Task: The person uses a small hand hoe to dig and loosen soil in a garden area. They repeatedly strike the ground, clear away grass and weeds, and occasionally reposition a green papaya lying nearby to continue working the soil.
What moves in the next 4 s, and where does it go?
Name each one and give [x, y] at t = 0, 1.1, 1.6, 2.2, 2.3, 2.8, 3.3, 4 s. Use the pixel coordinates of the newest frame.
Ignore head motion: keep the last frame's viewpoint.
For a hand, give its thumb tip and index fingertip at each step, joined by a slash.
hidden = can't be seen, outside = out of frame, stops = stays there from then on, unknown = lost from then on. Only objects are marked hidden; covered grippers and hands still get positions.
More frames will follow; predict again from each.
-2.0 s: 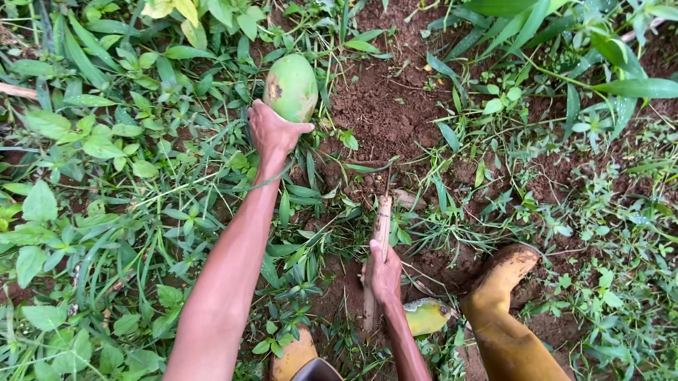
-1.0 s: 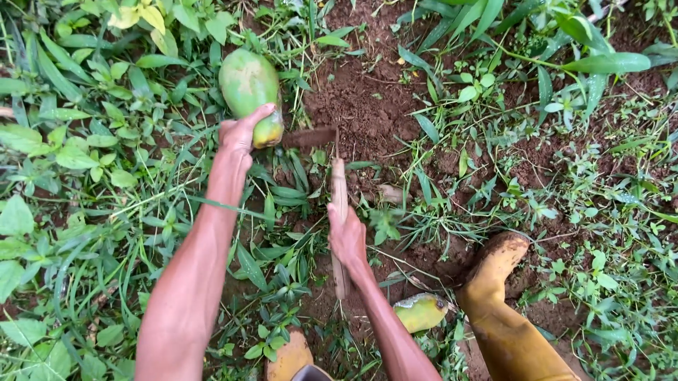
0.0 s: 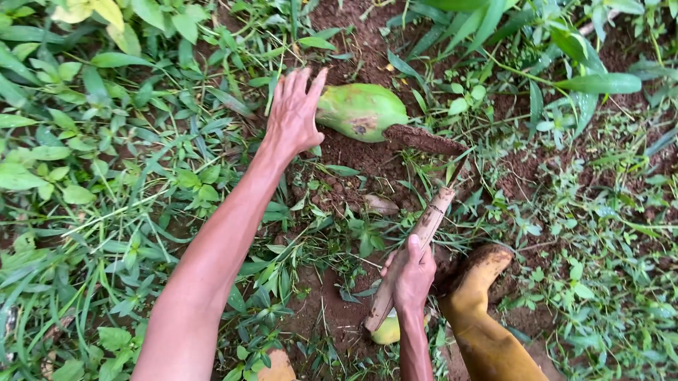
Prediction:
small hand hoe with wooden handle: [426, 228] [312, 116] [296, 208] [289, 155] [266, 156] [289, 224] [269, 208] [281, 173]
left hand: [320, 133]/[319, 66] [248, 144]/[249, 144] [239, 145]/[240, 130] [235, 187]/[239, 181] [233, 191]/[238, 184] [260, 221]/[247, 212] [235, 210]/[233, 203] [249, 212]/[236, 203]
right hand: [415, 237]/[405, 245] [294, 129]/[298, 145] [283, 218]/[290, 227] [275, 173]/[280, 177] [259, 170]/[263, 179] [280, 229]/[288, 242] [255, 210]/[264, 227] [270, 186]/[275, 200]

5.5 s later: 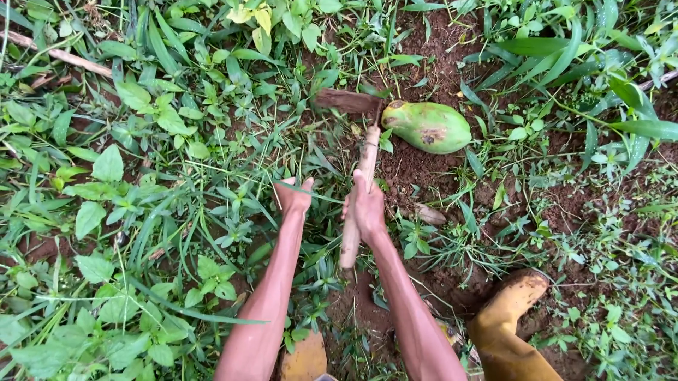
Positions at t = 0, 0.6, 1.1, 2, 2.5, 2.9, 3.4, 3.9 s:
small hand hoe with wooden handle: [366, 171] [345, 192] [346, 199] [356, 192] [365, 258] [379, 227] [402, 261] [408, 227]
left hand: [313, 180]/[297, 181] [309, 187]/[292, 186] [310, 187]/[295, 187] [301, 199]/[293, 193] [314, 189]/[304, 172] [350, 252]/[344, 244] [357, 179]/[353, 174] [367, 199]/[357, 186]
right hand: [355, 178]/[350, 195] [342, 193]/[341, 207] [340, 203]/[342, 216] [346, 192]/[346, 209] [356, 258]/[356, 270] [376, 229]/[371, 242] [394, 269]/[388, 277] [395, 233]/[403, 240]

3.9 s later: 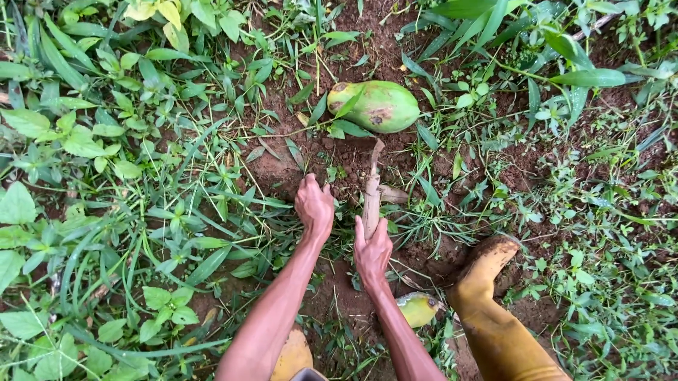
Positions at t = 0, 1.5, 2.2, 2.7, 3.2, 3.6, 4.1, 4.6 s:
small hand hoe with wooden handle: [371, 214] [371, 236] [286, 186] [299, 197] [301, 178] [282, 174] [280, 192] [298, 189]
left hand: [326, 191]/[314, 179] [306, 147]/[301, 138] [259, 198]/[257, 200] [241, 160]/[227, 151] [219, 166]/[223, 168] [215, 165]/[221, 170] [235, 164]/[208, 162] [204, 163]/[207, 162]
right hand: [358, 222]/[368, 227] [362, 241]/[358, 253] [281, 177]/[279, 198] [291, 189]/[294, 205] [290, 172]/[290, 185] [269, 177]/[270, 187] [270, 185]/[273, 198] [287, 179]/[291, 193]

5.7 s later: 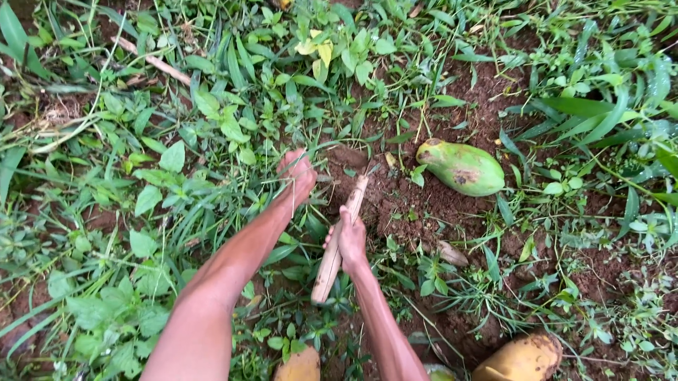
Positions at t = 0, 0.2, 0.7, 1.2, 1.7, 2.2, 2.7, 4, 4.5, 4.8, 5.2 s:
small hand hoe with wooden handle: [346, 218] [349, 226] [380, 200] [370, 191] [371, 206] [363, 218] [362, 218] [352, 222] [342, 214] [361, 208] [351, 235]
left hand: [308, 164]/[306, 164] [303, 160]/[303, 163] [305, 156]/[308, 164] [304, 173]/[303, 176] [298, 172]/[294, 175] [297, 164]/[295, 168] [310, 167]/[301, 165] [313, 172]/[302, 169] [312, 170]/[303, 168] [314, 185]/[306, 185] [318, 186]/[317, 194]
right hand: [345, 209]/[341, 220] [348, 216]/[344, 227] [371, 199]/[360, 205] [358, 202]/[367, 205] [360, 199]/[361, 206] [356, 209]/[356, 216] [360, 205]/[356, 213] [344, 213]/[345, 221] [334, 205]/[334, 212] [354, 200]/[352, 207] [343, 223]/[341, 232]

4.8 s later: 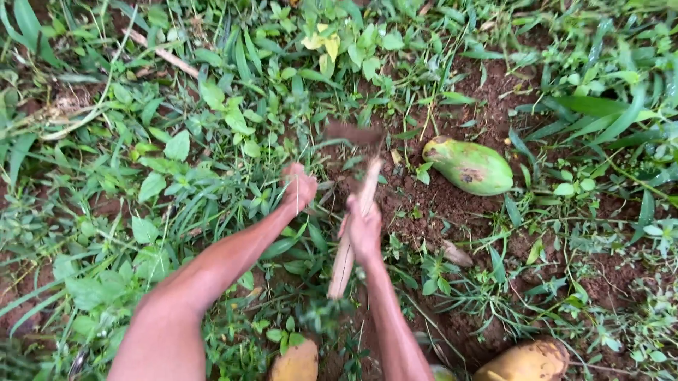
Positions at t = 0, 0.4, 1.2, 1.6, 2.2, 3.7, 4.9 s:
small hand hoe with wooden handle: [360, 205] [350, 233] [351, 225] [346, 232] [352, 240] [373, 225] [380, 170]
left hand: [316, 184]/[309, 183] [319, 183]/[318, 192] [317, 185]/[326, 195] [319, 198]/[325, 205] [315, 204]/[319, 215] [326, 193]/[326, 197] [333, 135]/[338, 119]
right hand: [353, 197]/[351, 204] [342, 221]/[340, 230] [344, 219]/[342, 229] [339, 223]/[337, 232] [341, 240]/[342, 248] [372, 211]/[365, 223] [377, 157]/[374, 171]

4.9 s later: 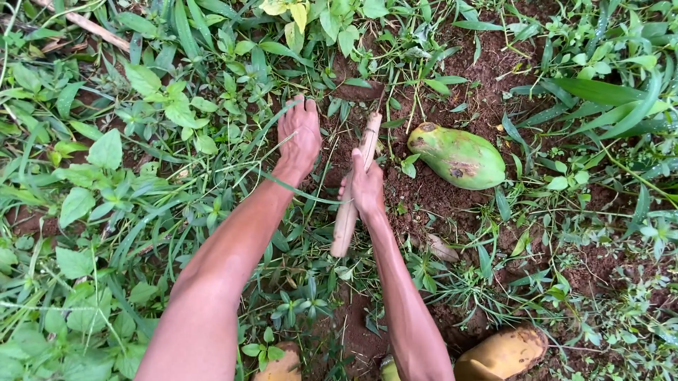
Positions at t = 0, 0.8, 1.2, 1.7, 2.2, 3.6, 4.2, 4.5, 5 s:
small hand hoe with wooden handle: [360, 166] [390, 151] [352, 171] [366, 158] [369, 151] [345, 153] [344, 171] [363, 153] [342, 189]
left hand: [304, 123]/[309, 103] [298, 112]/[301, 109] [300, 107]/[304, 105] [311, 111]/[308, 106] [312, 115]/[309, 115] [305, 120]/[300, 120] [302, 120]/[310, 119] [306, 125]/[308, 123] [291, 131]/[302, 139]
right hand: [357, 152]/[353, 166] [382, 148]/[375, 153] [348, 157]/[343, 168] [354, 155]/[353, 158] [359, 147]/[357, 153] [334, 156]/[341, 166] [339, 162]/[335, 175] [355, 147]/[353, 157] [339, 175]/[333, 187]

